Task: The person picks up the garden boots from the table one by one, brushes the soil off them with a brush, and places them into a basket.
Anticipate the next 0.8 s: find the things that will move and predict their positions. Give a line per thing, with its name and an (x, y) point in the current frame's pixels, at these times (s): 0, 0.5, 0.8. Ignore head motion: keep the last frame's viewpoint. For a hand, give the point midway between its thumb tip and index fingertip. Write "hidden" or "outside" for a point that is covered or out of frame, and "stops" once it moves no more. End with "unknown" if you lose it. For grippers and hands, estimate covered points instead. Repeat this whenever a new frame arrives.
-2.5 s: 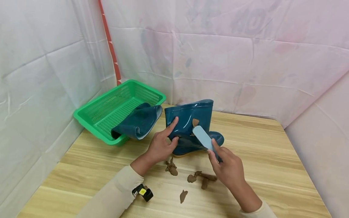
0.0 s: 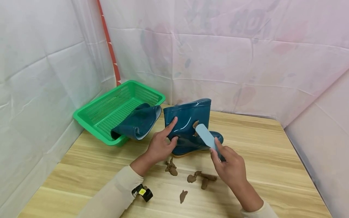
light blue brush: (209, 140) (204, 133) (206, 142)

